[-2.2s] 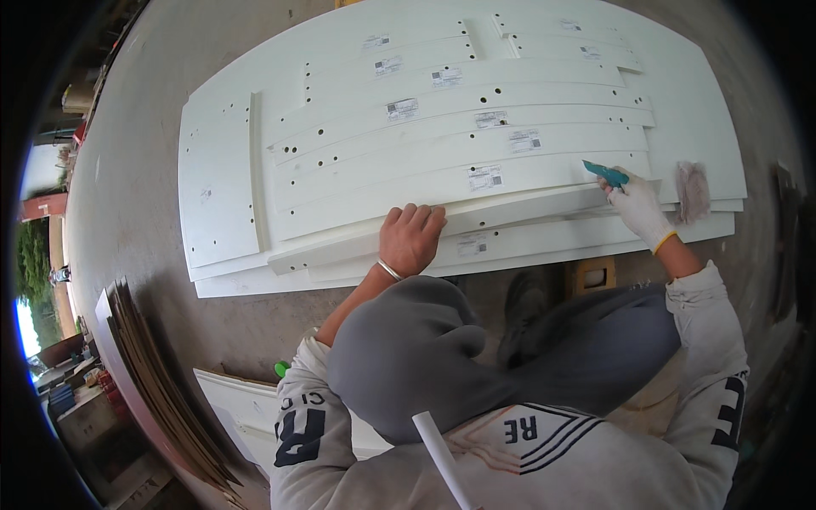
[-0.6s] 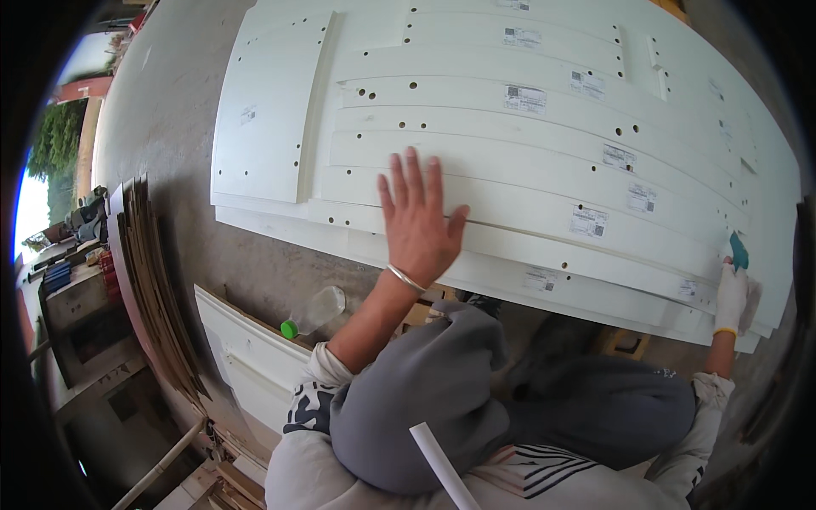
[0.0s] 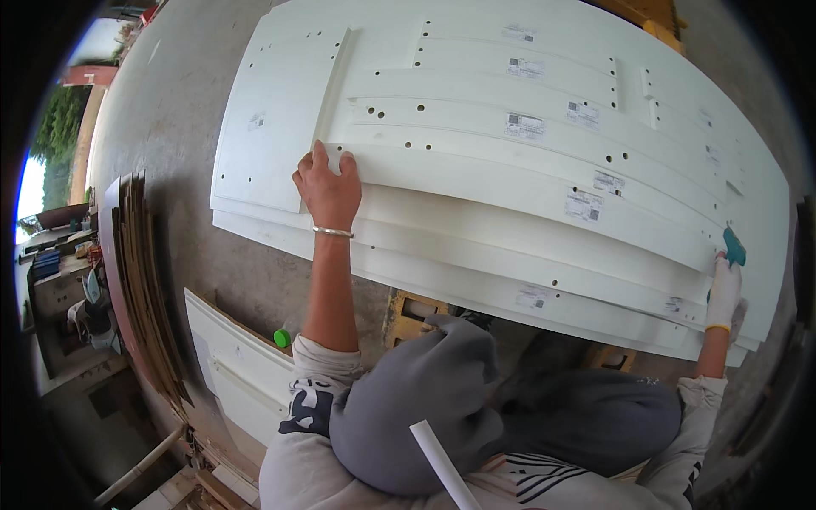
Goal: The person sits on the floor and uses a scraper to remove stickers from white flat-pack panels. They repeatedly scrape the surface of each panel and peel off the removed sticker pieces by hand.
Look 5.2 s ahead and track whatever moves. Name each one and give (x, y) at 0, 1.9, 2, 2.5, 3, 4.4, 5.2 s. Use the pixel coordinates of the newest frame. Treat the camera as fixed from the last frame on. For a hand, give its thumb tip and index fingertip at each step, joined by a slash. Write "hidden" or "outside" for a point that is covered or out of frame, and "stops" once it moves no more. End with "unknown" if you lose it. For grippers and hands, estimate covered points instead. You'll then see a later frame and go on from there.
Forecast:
teal scraper: (734, 247) (553, 186) (550, 185) (399, 161) (326, 151) (330, 142) (448, 169)
long white strip with label near middle: (535, 194) (515, 170) (509, 170) (506, 187) (461, 193) (495, 168) (469, 163)
left hand: (345, 158)/(315, 144) (607, 274)/(604, 233) (608, 273)/(605, 230) (613, 268)/(621, 238) (620, 260)/(636, 222) (586, 207)/(590, 168) (562, 197)/(578, 162)
right hand: (722, 255)/(719, 259) (586, 202)/(557, 181) (586, 203)/(558, 181) (429, 165)/(412, 155) (341, 150)/(333, 142) (341, 166)/(341, 133) (477, 191)/(456, 162)

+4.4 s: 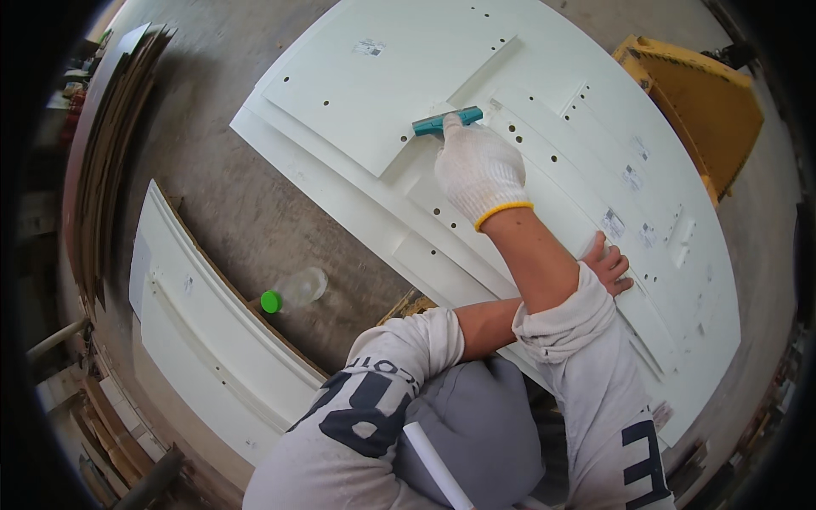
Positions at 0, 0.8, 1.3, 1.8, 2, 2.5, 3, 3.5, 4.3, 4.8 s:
teal scraper: (450, 124) (549, 224) (475, 114) (496, 166) (443, 73) (611, 252) (593, 271) (560, 192) (541, 151) (623, 303)
long white strip with label near middle: (571, 238) (569, 234) (558, 230) (555, 242) (535, 209) (570, 229) (581, 240) (570, 227) (564, 243) (585, 248)
left hand: (608, 299)/(628, 274) (611, 290)/(630, 270) (620, 311)/(635, 285) (598, 298)/(619, 275) (603, 275)/(627, 273) (572, 292)/(588, 267) (509, 183)/(517, 152) (492, 177)/(508, 149) (453, 152)/(461, 122) (523, 218)/(544, 193)
right hand: (452, 156)/(462, 122) (565, 257)/(557, 222) (497, 130)/(487, 108) (512, 190)/(501, 162) (464, 91)/(457, 71) (618, 282)/(619, 246) (602, 304)/(601, 268) (577, 227)/(569, 200) (560, 174)/(555, 149) (625, 330)/(633, 297)

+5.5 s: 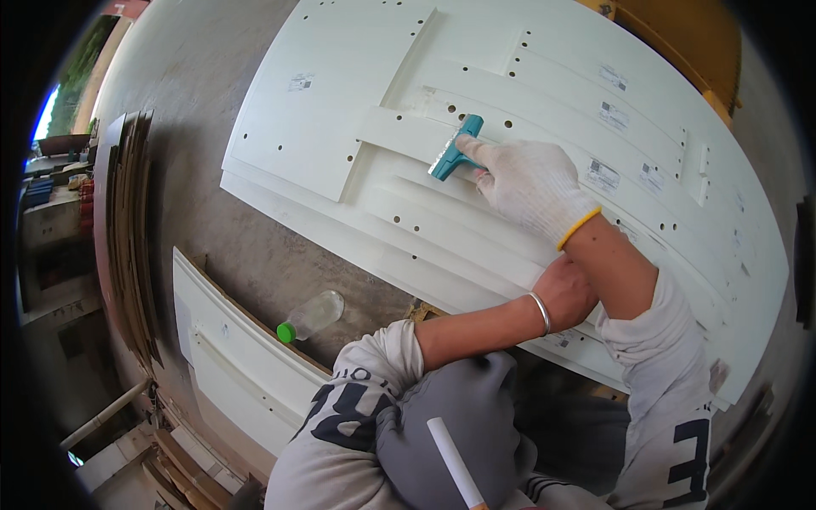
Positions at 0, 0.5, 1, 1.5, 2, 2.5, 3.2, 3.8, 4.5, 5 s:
teal scraper: (460, 149) (462, 18) (686, 278) (651, 303) (648, 311) (622, 295) (607, 284) (600, 278) (600, 289) (580, 275)
long white strip with label near middle: (539, 207) (561, 197) (580, 212) (570, 214) (546, 208) (551, 208) (564, 211) (566, 210) hidden hidden
left hand: (598, 293)/(612, 253) (604, 289)/(632, 257) (514, 257)/(533, 213) (497, 213)/(519, 176) (446, 170)/(454, 139) (447, 170)/(457, 138) (453, 172)/(461, 140) (456, 172)/(462, 140) unknown
right hand: (486, 171)/(470, 146) (474, 44)/(476, 13) (682, 307)/(695, 272) (661, 330)/(661, 295) (659, 328)/(652, 302) (640, 313)/(625, 284) (627, 304)/(610, 272) (617, 297)/(606, 268) (613, 314)/(606, 280) (601, 299)/(590, 265)

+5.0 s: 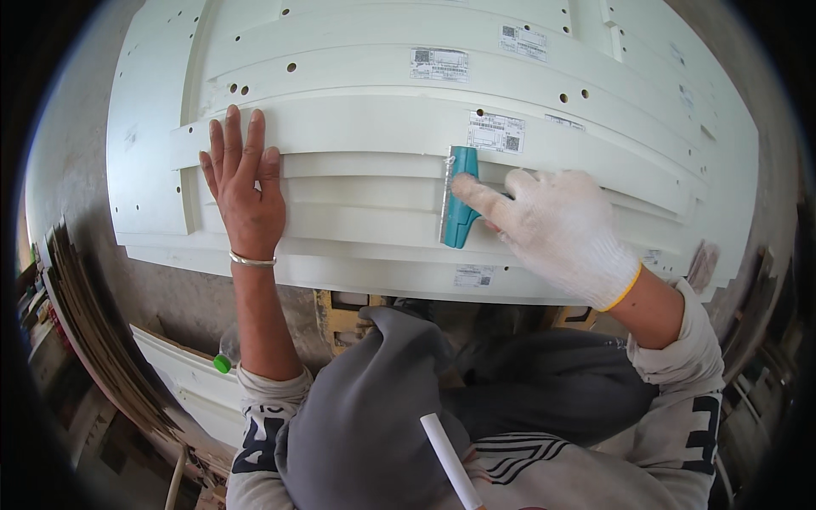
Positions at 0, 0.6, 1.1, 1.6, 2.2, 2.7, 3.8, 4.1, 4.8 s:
teal scraper: (465, 199) (482, 196) (453, 184) (400, 253) (609, 223) (579, 127) (512, 104) (463, 96) (470, 104)
long white strip with label near middle: hidden (442, 126) (438, 124) (442, 125) (422, 126) (418, 131) (423, 134) (419, 135) (428, 127)
right hand: (509, 219)/(474, 182) (520, 215)/(484, 180) (497, 204)/(462, 169) (456, 250)/(395, 240) (618, 250)/(619, 202) (604, 160)/(582, 124) (542, 144)/(520, 100) (494, 131)/(471, 97) (504, 138)/(473, 102)

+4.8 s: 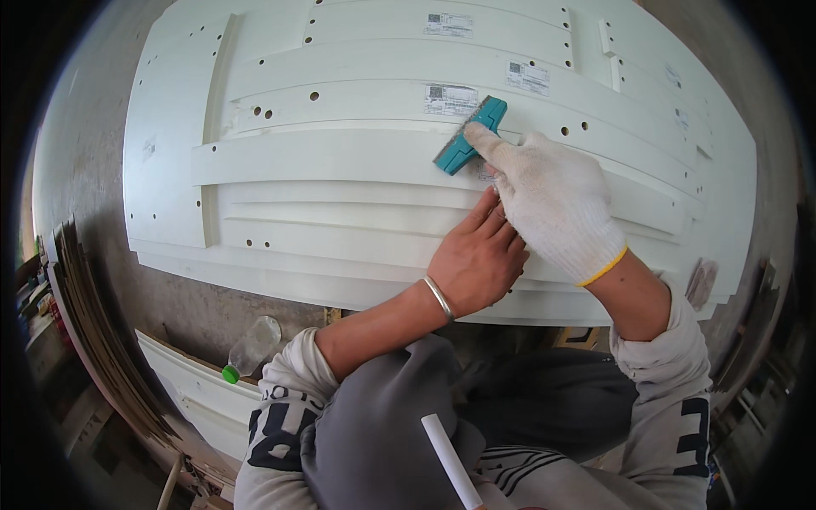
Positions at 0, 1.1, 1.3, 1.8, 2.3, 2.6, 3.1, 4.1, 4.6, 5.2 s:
teal scraper: (476, 138) (631, 233) (572, 211) (593, 197) (660, 159) (686, 149) (531, 241) (650, 152) (666, 160) (616, 225)
long white strip with label near middle: (436, 157) (486, 181) (506, 205) (488, 221) (485, 229) (472, 229) (463, 238) (478, 231) (466, 238) (399, 246)
left hand: (521, 257)/(526, 225) (487, 206)/(502, 150) (505, 225)/(526, 177) (497, 248)/(502, 200) (487, 254)/(492, 206) (476, 257)/(482, 208) (478, 254)/(488, 204) (485, 259)/(488, 207) (475, 266)/(481, 214) (415, 265)/(429, 198)
right hand: (506, 169)/(478, 135) (637, 233)/(622, 237) (574, 209)/(555, 211) (591, 189)/(581, 192) (656, 151)/(655, 150) (691, 148)/(689, 147) (532, 233)/(517, 238) (653, 147)/(648, 145) (669, 157)/(666, 154) (619, 225)/(601, 241)

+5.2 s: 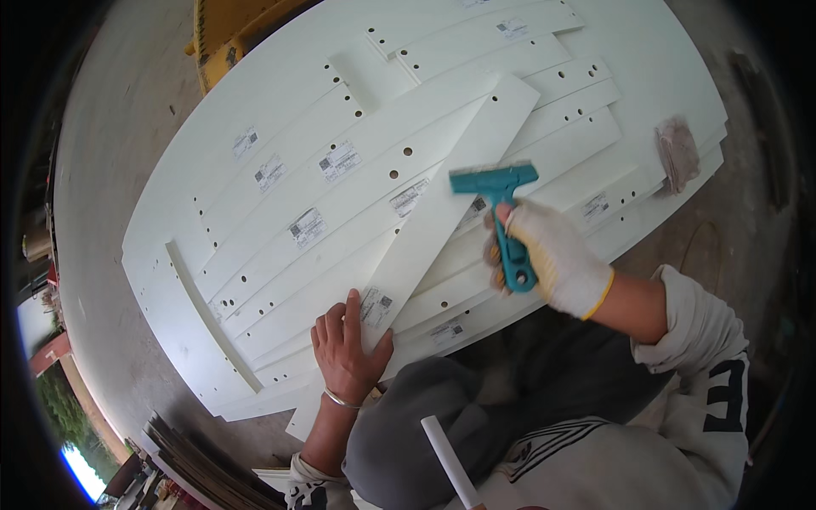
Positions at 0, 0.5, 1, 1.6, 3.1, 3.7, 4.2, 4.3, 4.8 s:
teal scraper: (501, 207) (449, 256) (558, 117) (582, 121) (529, 101) (634, 79) (605, 104) (609, 102) (600, 111)
long white strip with label near middle: (357, 334) (368, 325) (367, 322) (364, 318) (368, 304) (372, 268) (336, 282) (328, 276) (341, 276)
left hand: (383, 336)/(352, 292) (399, 311)/(374, 266) (413, 293)/(402, 239) (472, 215)/(489, 168) (458, 208)/(489, 173) (436, 255)/(415, 206) (344, 278)/(329, 268) (337, 264)/(327, 261) (358, 278)/(336, 254)
right hand: (503, 206)/(498, 232) (449, 263)/(442, 279) (560, 113)/(553, 132) (584, 134)/(596, 124) (551, 115)/(538, 84) (626, 120)/(633, 85) (607, 147)/(612, 102) (608, 145)/(613, 101) (607, 155)/(605, 105)

